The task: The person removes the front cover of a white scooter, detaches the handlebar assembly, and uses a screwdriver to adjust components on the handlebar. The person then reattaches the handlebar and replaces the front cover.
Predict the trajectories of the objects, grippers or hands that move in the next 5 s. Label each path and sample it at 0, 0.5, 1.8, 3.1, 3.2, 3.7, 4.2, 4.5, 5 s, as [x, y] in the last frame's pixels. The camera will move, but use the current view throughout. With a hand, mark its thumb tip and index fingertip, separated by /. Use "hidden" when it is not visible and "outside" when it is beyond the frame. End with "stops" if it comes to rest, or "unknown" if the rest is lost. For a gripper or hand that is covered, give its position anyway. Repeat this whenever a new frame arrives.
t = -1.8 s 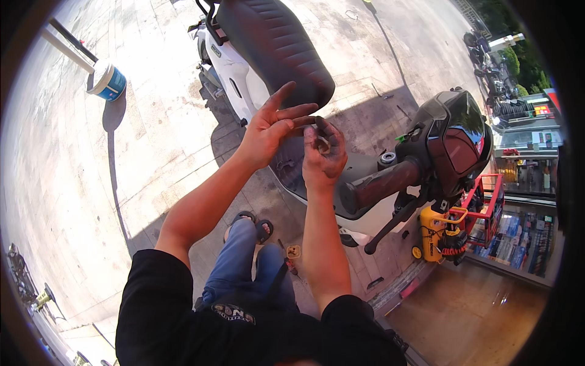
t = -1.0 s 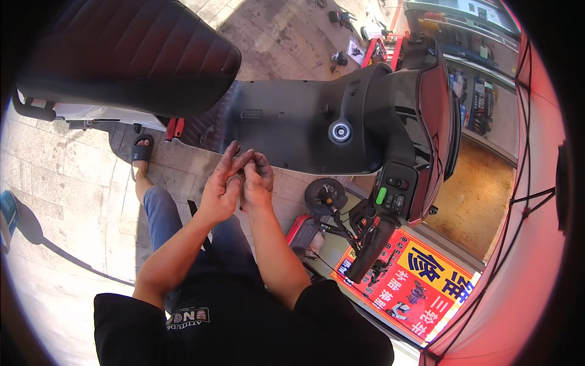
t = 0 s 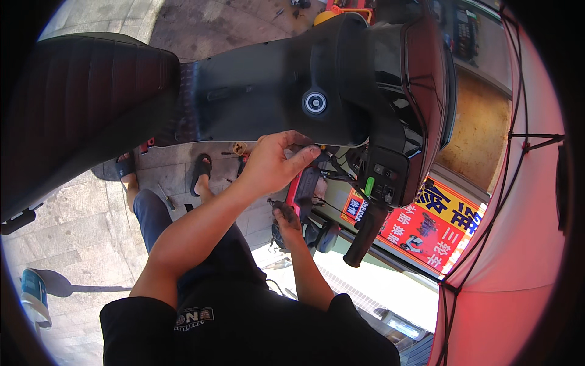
black plastic handlebar cover panel: hidden [403, 163] [392, 144] [386, 96] [387, 94] [386, 96] [383, 91] [377, 75] [366, 54]
black scooter handlebar assembly: [407, 110] [407, 110] [408, 108] [385, 77] [388, 80] [378, 86] [376, 80] [356, 68] [347, 38]
left hand: [310, 160]/[306, 127] [400, 149]/[356, 93] [365, 201]/[400, 173] [375, 181]/[354, 185] [376, 181]/[357, 187] [377, 176]/[357, 184] [383, 166]/[353, 183] [391, 143]/[367, 155] [401, 136]/[377, 142]
right hand: [276, 211]/[276, 205] [324, 183]/[321, 177] [389, 73]/[377, 53] outside outside outside outside outside outside

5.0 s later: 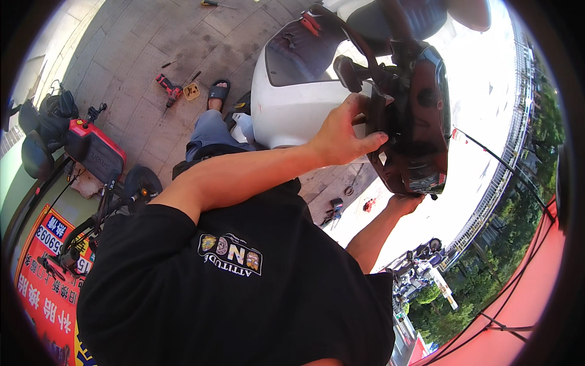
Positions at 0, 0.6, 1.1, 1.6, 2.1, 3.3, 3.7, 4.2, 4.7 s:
black plastic handlebar cover panel: [380, 156] [375, 125] stops
black scooter handlebar assembly: [416, 114] [425, 105] [431, 116] [429, 117] [433, 117] [443, 114] [442, 101] [431, 90] [427, 87]
left hand: [384, 138]/[378, 104] [329, 43]/[332, 32] [429, 46]/[433, 38] [426, 43]/[435, 45] [430, 42]/[445, 47] [433, 42]/[441, 50] [413, 19]/[432, 22] [396, 25]/[414, 28] [391, 32]/[409, 28]
right hand: [424, 191]/[420, 185] [422, 96]/[459, 63] [443, 99]/[463, 71] [439, 89]/[464, 78] [425, 92]/[466, 76] [448, 111]/[477, 79] [454, 99]/[482, 64] [444, 93]/[463, 55] [438, 86]/[457, 50]

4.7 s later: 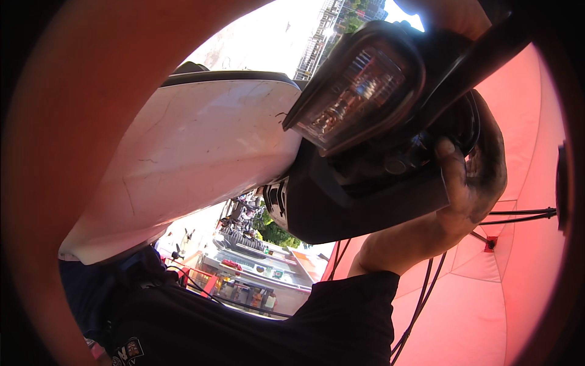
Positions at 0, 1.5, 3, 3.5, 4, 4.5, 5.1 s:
black plastic handlebar cover panel: [347, 210] [347, 210] [347, 210] [347, 210] [238, 197] [250, 193] [261, 205]
black scooter handlebar assembly: [402, 114] [387, 125] [356, 129] [359, 130] [266, 116] [288, 134] [300, 158]
left hand: [501, 93]/[450, 39] [363, 60]/[392, 43] [335, 83]/[371, 48] outside [304, 187]/[270, 120] [374, 135]/[290, 11] [449, 155]/[342, 60]
right hand: [444, 139]/[472, 96] [430, 135]/[463, 86] [416, 187]/[437, 103] [402, 232]/[404, 196] [256, 190]/[237, 175] [260, 165]/[257, 154] [278, 175]/[271, 162]

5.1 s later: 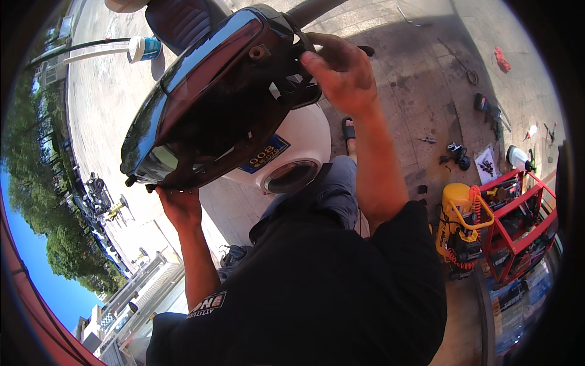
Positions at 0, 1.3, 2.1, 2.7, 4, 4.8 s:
black plastic handlebar cover panel: [242, 154] [270, 152] [281, 111] [270, 116] [231, 135] [161, 179]
black scooter handlebar assembly: [215, 105] [216, 97] [266, 70] [236, 77] [179, 122] [142, 130]
left hand: [157, 188]/[171, 170] [165, 191]/[167, 178] [241, 157]/[239, 139] [231, 155]/[224, 135] [163, 176]/[164, 155] [169, 179]/[167, 166]
right hand: [304, 57]/[305, 43] [327, 77]/[313, 48] [320, 63]/[306, 53] [317, 51]/[305, 47] outside [129, 150]/[132, 154]

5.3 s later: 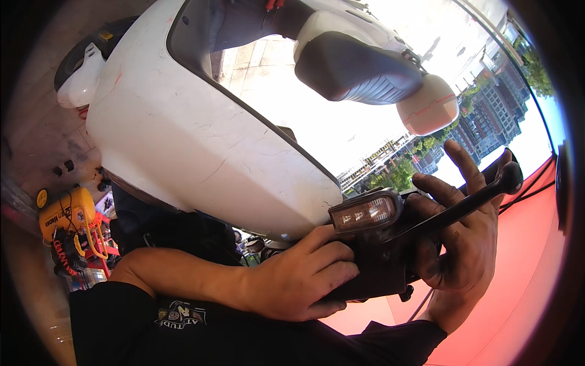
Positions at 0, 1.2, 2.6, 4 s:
black plastic handlebar cover panel: [366, 285] [368, 286] [358, 287] [311, 272]
black scooter handlebar assembly: [393, 247] [393, 243] [393, 256] [380, 279]
left hand: [337, 304]/[355, 270] [343, 304]/[356, 273] [340, 305]/[348, 274] [369, 197]/[373, 195]
right hand: [432, 225]/[425, 198] [421, 188]/[418, 169] [436, 187]/[458, 154] [288, 293]/[350, 292]

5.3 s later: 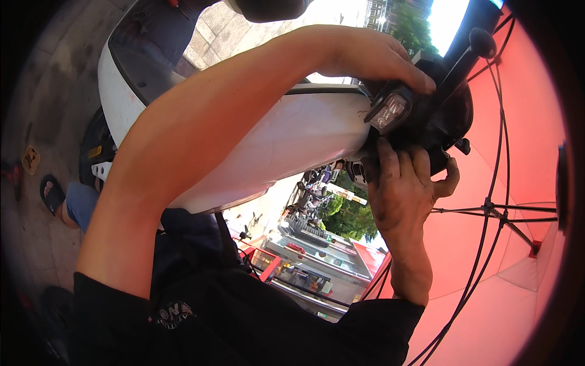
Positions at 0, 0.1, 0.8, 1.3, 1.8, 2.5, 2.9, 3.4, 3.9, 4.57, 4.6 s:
black plastic handlebar cover panel: [398, 157] [397, 158] [394, 170] [392, 179] [395, 175] [393, 175] [389, 174] [392, 187] [334, 171] [319, 215] [319, 213]
left hand: [423, 94]/[405, 88] [428, 91]/[411, 93] [409, 116]/[406, 104] [410, 105]/[403, 103] [398, 87]/[396, 96] [388, 185]/[381, 151] [378, 156]/[365, 144] [385, 168]/[372, 157] [379, 159]/[380, 138] [360, 217]/[350, 201] [357, 220]/[347, 201]
right hand: [377, 160]/[387, 140] [375, 162]/[386, 143] [378, 166]/[383, 157] [382, 172]/[383, 167] [381, 177]/[381, 170] [375, 188]/[379, 176] [380, 195]/[383, 189] [382, 212]/[388, 206] [351, 182]/[336, 166] [343, 172]/[329, 159] [344, 171]/[330, 159]

